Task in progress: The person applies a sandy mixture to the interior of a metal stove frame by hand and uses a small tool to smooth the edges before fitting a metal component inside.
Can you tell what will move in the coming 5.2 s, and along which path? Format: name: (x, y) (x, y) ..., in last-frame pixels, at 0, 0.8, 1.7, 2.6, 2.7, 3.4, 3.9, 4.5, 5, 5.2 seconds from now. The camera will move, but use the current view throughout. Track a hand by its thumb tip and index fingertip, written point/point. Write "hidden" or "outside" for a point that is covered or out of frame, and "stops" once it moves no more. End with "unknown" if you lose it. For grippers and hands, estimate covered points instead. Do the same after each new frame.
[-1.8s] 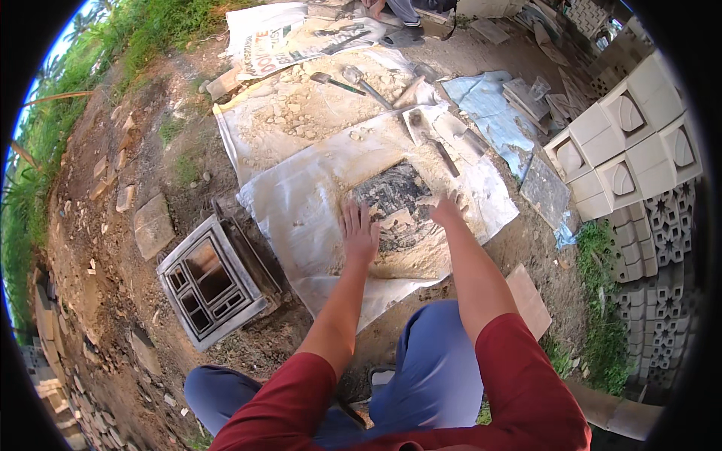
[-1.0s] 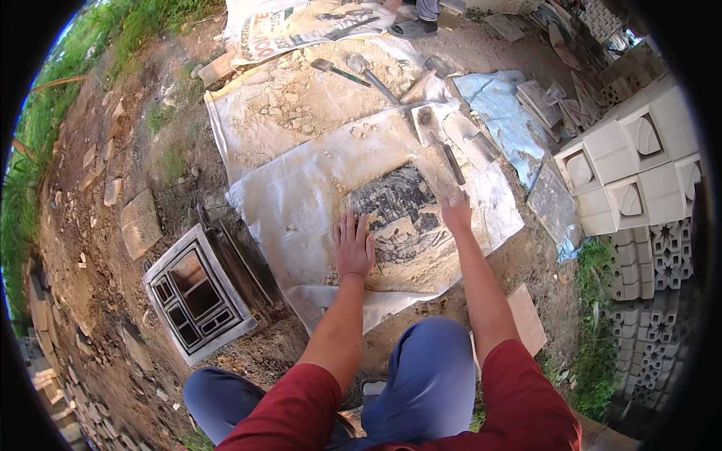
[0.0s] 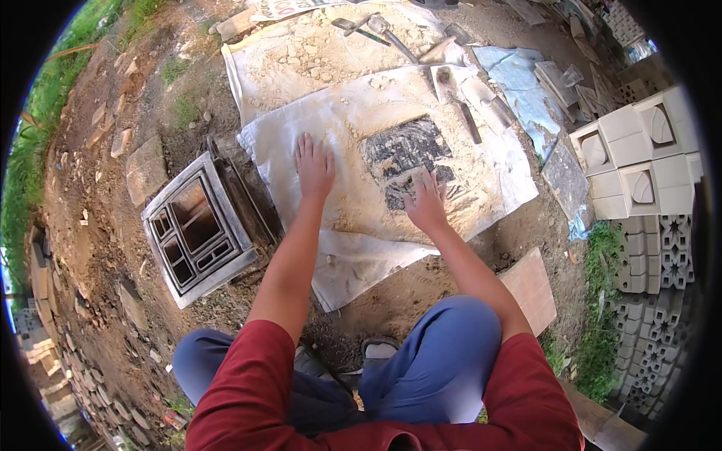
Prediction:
flat metal file: (357, 26) (357, 26) (329, 69) (254, 198) (281, 199) (302, 217) (307, 215) (294, 230) stops
left hand: (329, 153)/(319, 139) (325, 135)/(308, 121) (304, 126)/(301, 120) (161, 245)/(175, 245) (178, 237)/(193, 239) (164, 254)/(188, 242) (163, 243)/(190, 233) (161, 254)/(186, 247) stops
right hand: (407, 195)/(414, 176) (353, 42)/(353, 49) (347, 84)/(340, 91) (267, 212)/(267, 221) (294, 215)/(289, 219) (278, 241)/(271, 249) (286, 235)/(285, 244) (269, 242)/(261, 245) (270, 241)/(263, 245) (273, 238)/(266, 241)

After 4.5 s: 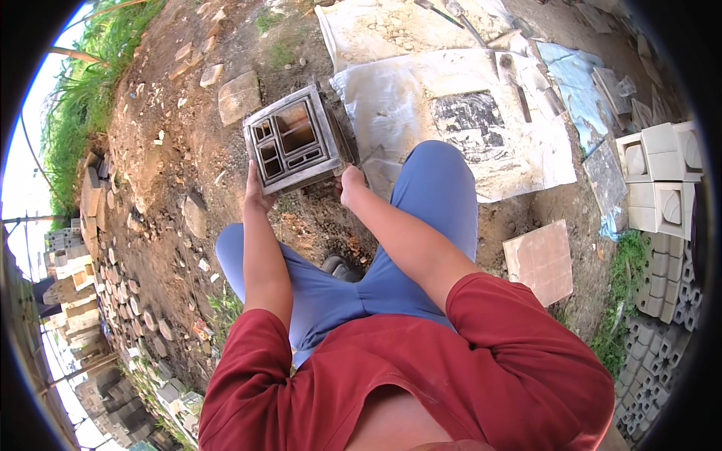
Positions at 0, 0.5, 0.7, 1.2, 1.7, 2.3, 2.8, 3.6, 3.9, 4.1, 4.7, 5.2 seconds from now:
flat metal file: (368, 159) (368, 158) (371, 158) (366, 157) hidden hidden hidden (317, 141) (311, 136) (309, 140) (313, 136) (308, 142)
left hand: (250, 160)/(271, 159) (249, 163)/(271, 161) (251, 161)/(273, 158) (243, 188)/(267, 173) (263, 192)/(275, 170) (262, 181)/(280, 169) (273, 179)/(286, 164) (261, 147)/(265, 156) stops
right hand: (344, 165)/(338, 166) (345, 166)/(339, 167) (348, 164)/(342, 165) (347, 166)/(339, 168) (364, 167)/(360, 166) (364, 164)/(360, 164) (374, 158)/(367, 155) (337, 153)/(337, 166) (336, 151)/(336, 168) (333, 156)/(334, 170) stops

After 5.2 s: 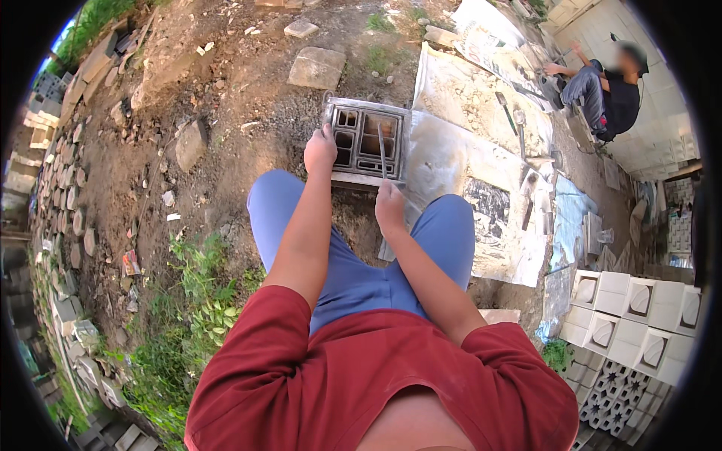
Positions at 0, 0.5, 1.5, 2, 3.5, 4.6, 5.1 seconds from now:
flat metal file: (382, 153) (373, 154) (373, 161) (370, 166) (351, 179) (356, 164) (362, 119)
right hand: (386, 178)/(378, 190) (385, 177)/(380, 186) (384, 183)/(379, 195) (383, 189)/(381, 199) (367, 204)/(364, 214) (367, 191)/(365, 208) (384, 143)/(389, 159)

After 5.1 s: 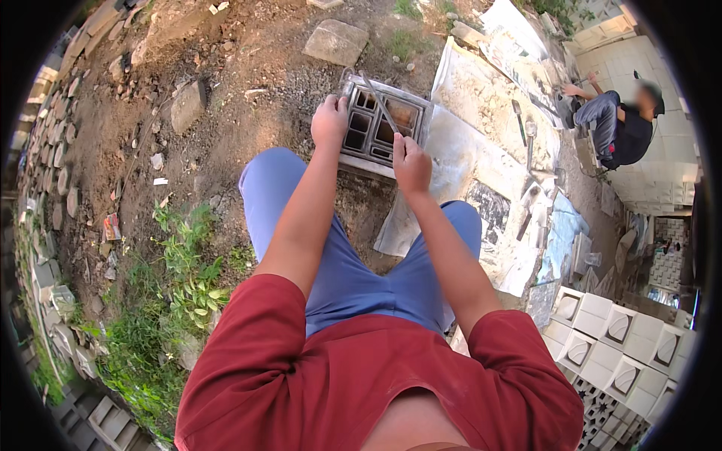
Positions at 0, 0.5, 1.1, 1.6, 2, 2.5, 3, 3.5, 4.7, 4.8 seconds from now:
flat metal file: (380, 105) (387, 117) (375, 126) (400, 112) (416, 125) (422, 145) (429, 150) (413, 167) (395, 179) (395, 182)
left hand: (345, 98)/(337, 105) (342, 97)/(337, 105) (328, 97)/(328, 101) (350, 99)/(340, 108) (357, 100)/(341, 90) (355, 98)/(346, 80) stops
right hand: (400, 134)/(401, 150) (403, 139)/(407, 153) (389, 137)/(398, 152) (402, 138)/(403, 153) (417, 153)/(415, 166) (429, 168)/(426, 178) (442, 174)/(444, 179) (432, 197)/(437, 197) (412, 212)/(416, 219) (412, 214)/(416, 220)

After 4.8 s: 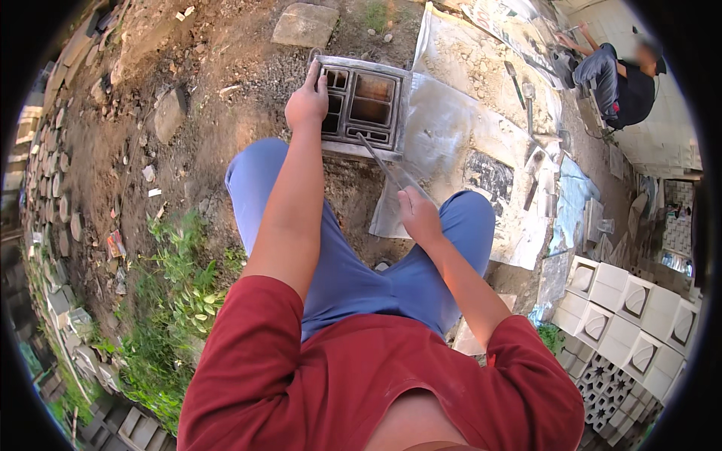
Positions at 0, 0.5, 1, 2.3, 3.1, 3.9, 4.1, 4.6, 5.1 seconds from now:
flat metal file: (380, 161) (403, 143) (410, 152) (418, 84) (416, 105) (374, 145) (385, 132) (364, 142) (352, 144)
left hand: (325, 78)/(316, 63) (324, 78)/(315, 62) (325, 78)/(316, 62) (325, 79)/(316, 62) (325, 79)/(316, 62) (308, 75)/(307, 76) (313, 75)/(312, 78) (313, 74)/(311, 81) (313, 74)/(315, 76)
right hand: (402, 194)/(408, 200) (418, 176)/(421, 189) (419, 183)/(421, 197) (426, 97)/(426, 112) (423, 122)/(414, 136) (392, 182)/(393, 197) (393, 170)/(392, 187) (379, 170)/(381, 187) (370, 173)/(373, 189)

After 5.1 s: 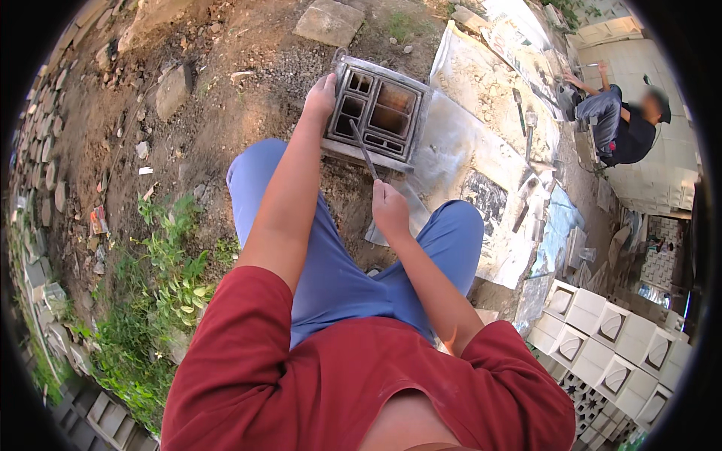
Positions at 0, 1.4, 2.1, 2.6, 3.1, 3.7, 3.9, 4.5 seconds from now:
flat metal file: (363, 150) (371, 84) (419, 131) (390, 147) (440, 159) (444, 133) stops
left hand: (332, 74)/(331, 76) (332, 73)/(326, 79) (350, 78)/(329, 69) (372, 95)/(369, 68) (383, 99)/(374, 73) (381, 99)/(379, 74) (375, 96)/(376, 73) (353, 79)/(344, 59)
right hand: (378, 181)/(378, 198) (383, 112)/(383, 128) (413, 152)/(408, 166) (403, 182)/(398, 197) (427, 174)/(411, 177) (433, 153)/(431, 151) (431, 132)/(423, 130) (367, 116)/(377, 122)

